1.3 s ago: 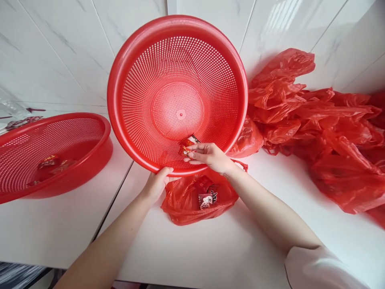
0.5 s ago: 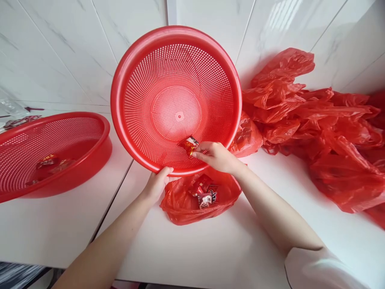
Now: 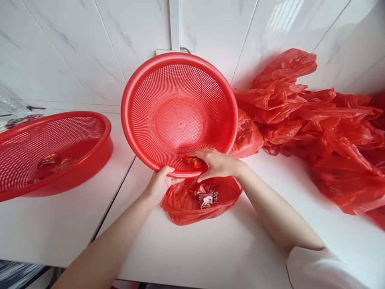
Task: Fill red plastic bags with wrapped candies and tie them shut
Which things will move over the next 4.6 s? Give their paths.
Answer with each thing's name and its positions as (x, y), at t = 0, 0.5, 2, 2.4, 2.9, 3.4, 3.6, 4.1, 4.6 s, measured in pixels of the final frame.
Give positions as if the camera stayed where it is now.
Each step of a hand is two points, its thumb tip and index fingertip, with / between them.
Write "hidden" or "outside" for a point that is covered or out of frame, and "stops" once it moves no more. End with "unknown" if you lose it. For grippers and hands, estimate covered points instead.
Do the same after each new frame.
red plastic colander: (179, 115) (179, 111) (190, 106) (189, 104) (184, 107) (176, 106) (171, 106) (167, 98) (240, 19)
red plastic colander: (54, 154) (54, 154) (54, 154) (54, 154) (54, 154) (54, 154) (54, 154) (54, 154) (23, 160)
red and yellow wrapped candy: (194, 161) hidden hidden hidden hidden hidden hidden (204, 177) (204, 177)
red snack packet: (195, 146) (197, 150) (194, 145) (193, 148) (194, 149) (194, 153) (204, 167) (211, 180) (211, 180)
left hand: (176, 168)/(183, 164) (176, 167)/(182, 164) (178, 171)/(185, 168) (178, 170)/(184, 164) (176, 169)/(182, 166) (172, 165)/(174, 167) (169, 163)/(173, 163) (155, 159)/(161, 156) (110, 161)/(87, 154)
right hand: (198, 183)/(187, 157) (198, 155)/(193, 151) (199, 150)/(199, 137) (198, 148)/(201, 145) (200, 144)/(204, 148) (203, 148)/(206, 151) (207, 160)/(213, 161) (216, 144)/(210, 129) (263, 115)/(277, 95)

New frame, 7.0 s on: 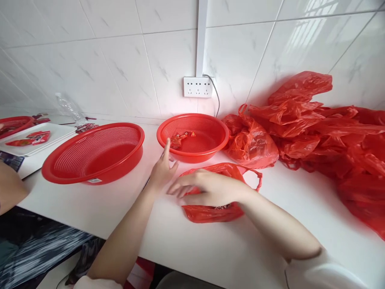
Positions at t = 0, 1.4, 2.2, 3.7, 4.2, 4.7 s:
red plastic bag: (214, 193) (233, 175) (206, 167) (227, 165) (235, 161) (230, 193)
right hand: (181, 205)/(168, 196) (247, 141)/(241, 130) (237, 161)/(236, 161) (322, 106)/(286, 121) (327, 111)/(313, 133) (289, 133)/(285, 140)

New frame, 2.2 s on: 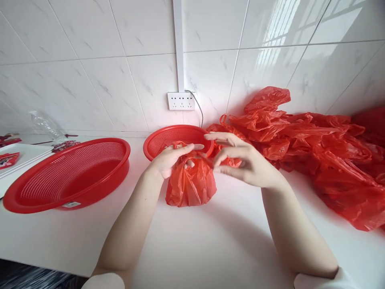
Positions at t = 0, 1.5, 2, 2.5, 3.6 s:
red plastic bag: (191, 178) (209, 175) (217, 169) (217, 202) outside
left hand: (196, 146)/(204, 150) (160, 145)/(166, 126) (164, 158)/(179, 147) (183, 171)/(191, 156) (195, 156)/(195, 150)
right hand: (217, 170)/(217, 169) (280, 116)/(257, 130) (285, 120)/(280, 139) (260, 140)/(259, 146) outside

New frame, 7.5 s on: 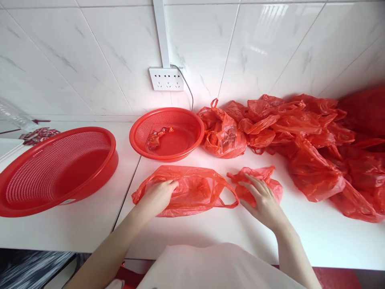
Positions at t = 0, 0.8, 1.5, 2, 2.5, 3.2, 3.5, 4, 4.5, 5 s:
red plastic colander: (167, 134) (167, 134) (167, 134) (166, 134) (162, 125) (184, 125) (177, 125) (173, 123) stops
red plastic bag: (185, 191) (193, 198) (193, 192) stops
crumpled red plastic bag: (259, 185) (279, 182) stops
red snack packet: hidden hidden hidden (156, 139) (156, 139) (180, 161) (186, 153) (197, 145) (200, 143) (195, 156)
left hand: (165, 192)/(176, 193) (173, 203)/(176, 195) (180, 188)/(181, 184) (165, 157)/(175, 156) (169, 167)/(175, 162) (177, 174)/(183, 166) (174, 171)/(181, 166) stops
right hand: (243, 195)/(240, 182) (218, 203)/(206, 188) (205, 209)/(196, 182) (191, 172)/(187, 168) (199, 165)/(195, 165) (187, 179)/(180, 162) (195, 154)/(190, 152) (200, 150)/(200, 144) (204, 143)/(201, 147) (198, 164)/(196, 158)

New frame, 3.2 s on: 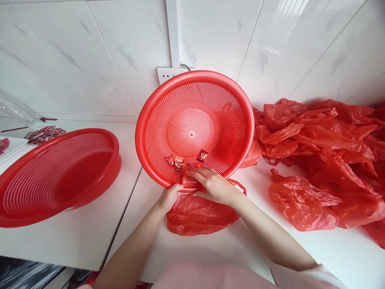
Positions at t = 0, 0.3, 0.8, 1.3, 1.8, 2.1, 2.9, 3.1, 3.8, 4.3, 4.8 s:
red plastic colander: (194, 131) (186, 131) (182, 129) (182, 129) (182, 130) (182, 129) (183, 128) (177, 126) (193, 129) (189, 130) (185, 128)
red snack packet: (189, 174) (197, 166) (211, 158) (214, 156) (208, 171) (211, 187) (209, 193) stops
red and gold wrapped candy: (190, 163) (190, 163) (190, 163) (190, 163) (190, 163) (190, 163) (197, 176) (201, 173) (190, 209) stops
small dark red wrapped candy: (202, 156) (202, 156) (202, 156) (202, 156) (202, 156) (202, 156) (202, 156) (202, 156) (206, 157) (203, 181) (203, 170)
left hand: (184, 186)/(191, 176) (181, 183)/(189, 176) (180, 181)/(187, 174) (180, 181)/(186, 174) (180, 181)/(186, 175) (180, 181)/(187, 175) (181, 182)/(188, 174) (178, 180)/(186, 174) (184, 185)/(190, 177) (183, 183)/(190, 177) (181, 182)/(188, 175)
right hand: (195, 192)/(188, 172) (206, 166)/(200, 162) (212, 162)/(211, 154) (218, 154)/(214, 158) (211, 180)/(207, 171) (213, 190)/(209, 190) (202, 181)/(193, 179) (204, 173)/(198, 168) (200, 174)/(199, 165) (201, 185)/(191, 178) (204, 170)/(198, 163)

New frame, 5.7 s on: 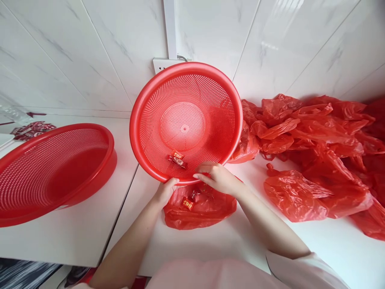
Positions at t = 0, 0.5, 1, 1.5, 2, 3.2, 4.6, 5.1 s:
red plastic colander: (186, 124) (193, 125) (184, 121) (186, 123) (186, 123) (175, 119) (187, 124) (171, 119)
brown and white candy packet: (179, 162) (187, 168) (192, 162) (193, 162) (194, 190) (198, 209) stops
small red and white candy: (171, 159) (171, 159) (171, 159) (171, 159) (171, 159) (196, 165) (200, 197) (200, 197)
orange-red wrapped candy: (178, 155) (178, 155) (178, 155) (178, 155) (178, 155) (178, 155) (198, 167) (198, 176)
left hand: (181, 179)/(189, 173) (185, 181)/(191, 173) (180, 178)/(186, 169) (181, 179)/(185, 168) (181, 179)/(187, 172) (175, 176)/(183, 168) (180, 179)/(187, 170) (172, 173)/(180, 168)
right hand: (197, 177)/(196, 179) (193, 173)/(187, 167) (198, 167)/(193, 164) (199, 164)/(192, 161) (203, 174)/(195, 177) (200, 164)/(195, 158) (200, 163)/(196, 164) (201, 172)/(201, 173)

